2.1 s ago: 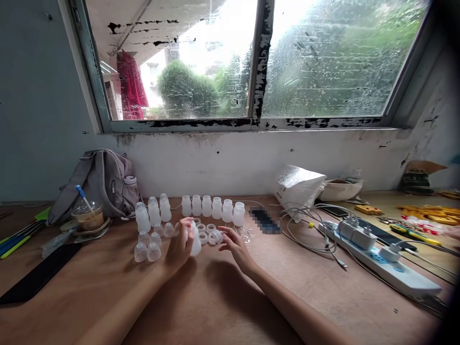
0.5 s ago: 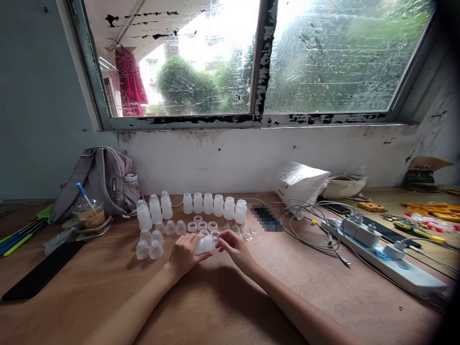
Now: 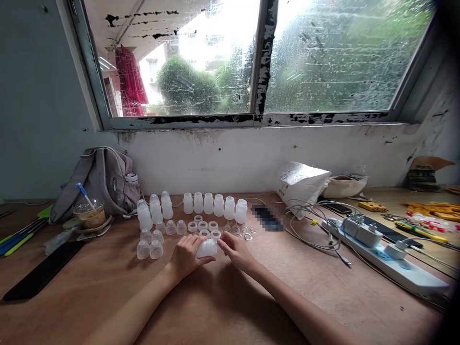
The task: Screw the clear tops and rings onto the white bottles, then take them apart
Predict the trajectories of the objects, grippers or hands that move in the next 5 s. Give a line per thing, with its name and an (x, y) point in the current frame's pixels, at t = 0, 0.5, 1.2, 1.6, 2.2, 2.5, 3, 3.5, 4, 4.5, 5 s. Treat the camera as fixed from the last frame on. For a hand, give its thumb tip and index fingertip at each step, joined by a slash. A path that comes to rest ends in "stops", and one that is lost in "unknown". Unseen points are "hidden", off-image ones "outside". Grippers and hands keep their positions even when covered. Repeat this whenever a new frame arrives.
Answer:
white bottle: (205, 249) (205, 250) (208, 251) (207, 249) (226, 229) (227, 229) (227, 233) (227, 238) (227, 240) (189, 201) (178, 206)
white ring with clear nipple: (214, 246) (215, 244) (217, 241) (202, 228) (209, 221) (209, 223) (207, 233) (207, 239) (207, 240) (182, 190) hidden
clear dome cap: (181, 227) (181, 227) (181, 227) (181, 227) (181, 227) (182, 228) (193, 234) (198, 239) (200, 239) (179, 187) hidden
left hand: (214, 258)/(207, 240) (214, 260)/(211, 239) (221, 258)/(217, 246) (203, 237)/(205, 231) (179, 235)/(184, 220) (184, 229)/(185, 223) (196, 234)/(194, 229) (201, 241)/(200, 235) (203, 241)/(202, 236) (184, 190)/(181, 184) (181, 194)/(178, 191)
right hand: (218, 240)/(225, 251) (220, 237)/(221, 241) (217, 244)/(213, 244) (212, 252)/(213, 230) (229, 228)/(227, 222) (231, 227)/(228, 224) (232, 230)/(229, 228) (232, 234)/(228, 232) (232, 237)/(229, 235) (227, 231)/(222, 229) (228, 231)/(223, 233)

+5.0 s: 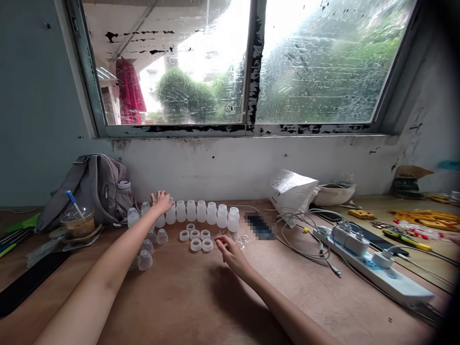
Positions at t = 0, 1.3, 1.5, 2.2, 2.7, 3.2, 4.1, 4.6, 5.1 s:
white screw ring: (196, 244) (194, 243) (198, 249) (201, 261) (206, 257) (208, 255) (200, 250) (207, 244) (208, 242)
clear silicone nipple: hidden (212, 252) (203, 261) (202, 256) (207, 255) (209, 253) (204, 250) (212, 243) (213, 241)
left hand: (174, 202)/(171, 198) (194, 247)/(193, 240) (198, 255)/(199, 243) (200, 249)/(202, 255) (207, 258)/(205, 259) (207, 262)/(207, 260) (200, 247)/(204, 248) (189, 215)/(188, 211) (184, 211)/(184, 210)
right hand: (218, 240)/(214, 242) (212, 252)/(211, 252) (207, 261)/(204, 258) (214, 262)/(205, 253) (214, 256)/(212, 255) (215, 255)/(211, 252) (209, 253)/(208, 257) (217, 245)/(217, 248) (219, 243)/(218, 245)

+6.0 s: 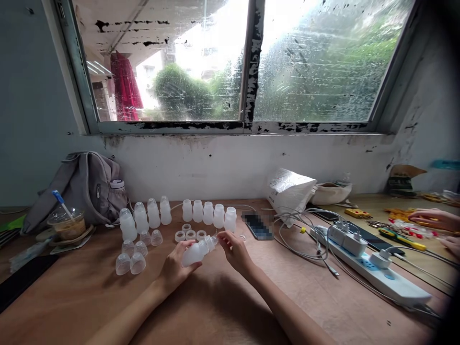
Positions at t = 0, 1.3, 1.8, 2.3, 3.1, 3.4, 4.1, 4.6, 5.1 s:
white bottle: (194, 253) (193, 261) (189, 257) (194, 275) (194, 258) (202, 256) (221, 243) (218, 251) (213, 257)
white screw ring: (209, 243) (207, 255) (203, 251) (205, 254) (188, 237) (188, 241) (204, 236) (200, 250) (194, 258)
clear silicone nipple: (215, 240) (211, 251) (208, 247) (200, 240) (186, 228) (181, 235) (197, 233) (194, 250) (187, 259)
clear dome cap: (138, 264) (138, 264) (138, 264) (138, 264) (138, 264) (138, 264) (163, 248) (183, 252) (185, 259)
left hand: (199, 263)/(196, 244) (199, 271)/(199, 251) (199, 266)/(197, 249) (201, 261)/(206, 263) (195, 252)/(196, 245) (188, 261)/(187, 248) (162, 248)/(162, 240) (181, 249)/(183, 244) (188, 264)/(189, 251)
right hand: (222, 239)/(217, 240) (213, 246)/(220, 257) (211, 248)/(208, 247) (209, 251)/(202, 247) (202, 262)/(200, 246) (207, 254)/(206, 250) (226, 234)/(221, 237) (222, 239)/(221, 244) (217, 245)/(216, 249)

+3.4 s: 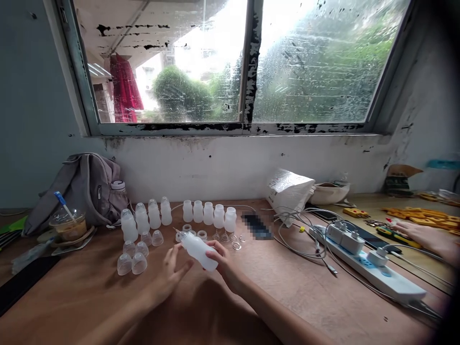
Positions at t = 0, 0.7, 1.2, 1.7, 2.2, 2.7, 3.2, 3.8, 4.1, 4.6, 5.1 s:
white bottle: (203, 255) (221, 242) (218, 250) (213, 255) (212, 260) (209, 249) (178, 211) stops
white screw ring: (188, 241) (204, 236) (200, 250) (194, 257) (195, 262) (191, 235) (177, 197) (176, 199) stops
clear silicone nipple: (182, 235) (198, 233) (194, 250) (187, 258) hidden hidden hidden hidden hidden hidden hidden
clear dome cap: (139, 264) (164, 247) (184, 251) (186, 258) (187, 263) (185, 232) (176, 193) (176, 195) stops
clear silicone nipple: hidden hidden hidden hidden hidden hidden hidden hidden hidden (237, 247) (216, 254)
left hand: (189, 260)/(188, 248) (163, 248)/(163, 240) (181, 249)/(184, 243) (189, 263)/(190, 250) (193, 270)/(193, 257) (185, 227)/(185, 221) (182, 197)/(181, 193) (179, 200)/(178, 196) (179, 199)/(179, 194) (203, 250)/(205, 245) (199, 254)/(198, 245)
right hand: (207, 253)/(207, 249) (226, 233)/(221, 236) (222, 239)/(221, 243) (217, 244)/(216, 248) (217, 248)/(218, 254) (212, 245)/(208, 240) (215, 240)/(214, 237) (216, 242)/(214, 239) (221, 237)/(219, 235) (236, 236)/(237, 235) (218, 247)/(217, 247)

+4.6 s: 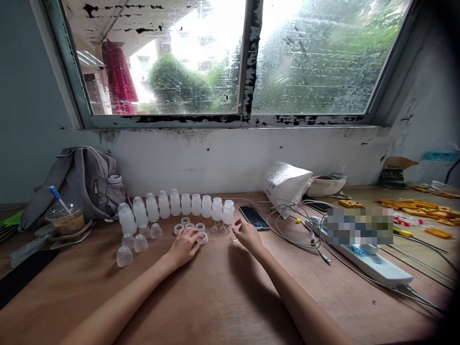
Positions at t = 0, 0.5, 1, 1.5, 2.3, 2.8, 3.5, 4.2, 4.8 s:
white bottle: (186, 204) (186, 204) (186, 204) (186, 204) (186, 204) (186, 204) (186, 205) (184, 242) (189, 243)
white screw ring: (202, 238) (195, 240) (199, 252) (200, 256) (205, 246) (207, 246) (214, 241) (205, 235) (201, 236)
clear silicone nipple: (234, 239) (214, 245) (203, 257) (202, 255) (207, 244) (210, 243) (217, 239) (211, 235) (208, 234)
left hand: (201, 242)/(203, 237) (197, 246)/(196, 237) (201, 260)/(204, 244) (202, 257)/(204, 250) (201, 250)/(204, 245) (202, 257)/(206, 248) (189, 202)/(188, 199) (186, 235)/(188, 229) (195, 252)/(192, 232)
right hand: (234, 228)/(234, 226) (216, 239)/(215, 239) (216, 244)/(208, 242) (215, 246)/(207, 244) (209, 246)/(210, 244) (212, 246)/(209, 241) (219, 244)/(210, 238) (214, 235)/(207, 225) (211, 236)/(207, 230)

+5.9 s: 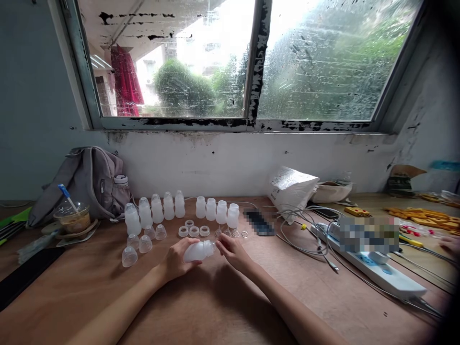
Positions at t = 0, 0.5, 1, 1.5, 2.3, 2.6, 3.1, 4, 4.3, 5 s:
white bottle: (195, 252) (197, 262) (200, 266) (202, 256) (221, 230) (225, 233) (223, 239) (222, 242) (223, 243) (223, 248)
white screw ring: (208, 248) (211, 244) (212, 246) (210, 237) (208, 220) (210, 225) (204, 237) (202, 240) (203, 243) (202, 249)
clear silicone nipple: (214, 246) (215, 238) hidden hidden (203, 215) (203, 222) (197, 237) (196, 240) (196, 243) hidden
clear dome cap: (160, 233) (160, 233) (160, 233) (160, 233) (164, 232) (183, 226) (193, 237) (195, 240) (197, 242) (196, 250)
left hand: (200, 262)/(201, 243) (203, 254)/(206, 249) (203, 248)/(212, 257) (205, 250)/(209, 246) (161, 230)/(165, 221) (177, 224)/(180, 221) (188, 235)/(190, 234) (191, 238)/(191, 241) (194, 240)/(192, 244) (197, 247)/(195, 250)
right hand: (217, 241)/(222, 251) (215, 248)/(208, 236) (215, 243)/(207, 238) (214, 243)/(209, 232) (225, 230)/(222, 231) (230, 226)/(226, 231) (225, 233)/(226, 239) (224, 236)/(226, 241) (225, 238)/(227, 243) (231, 240)/(231, 249)

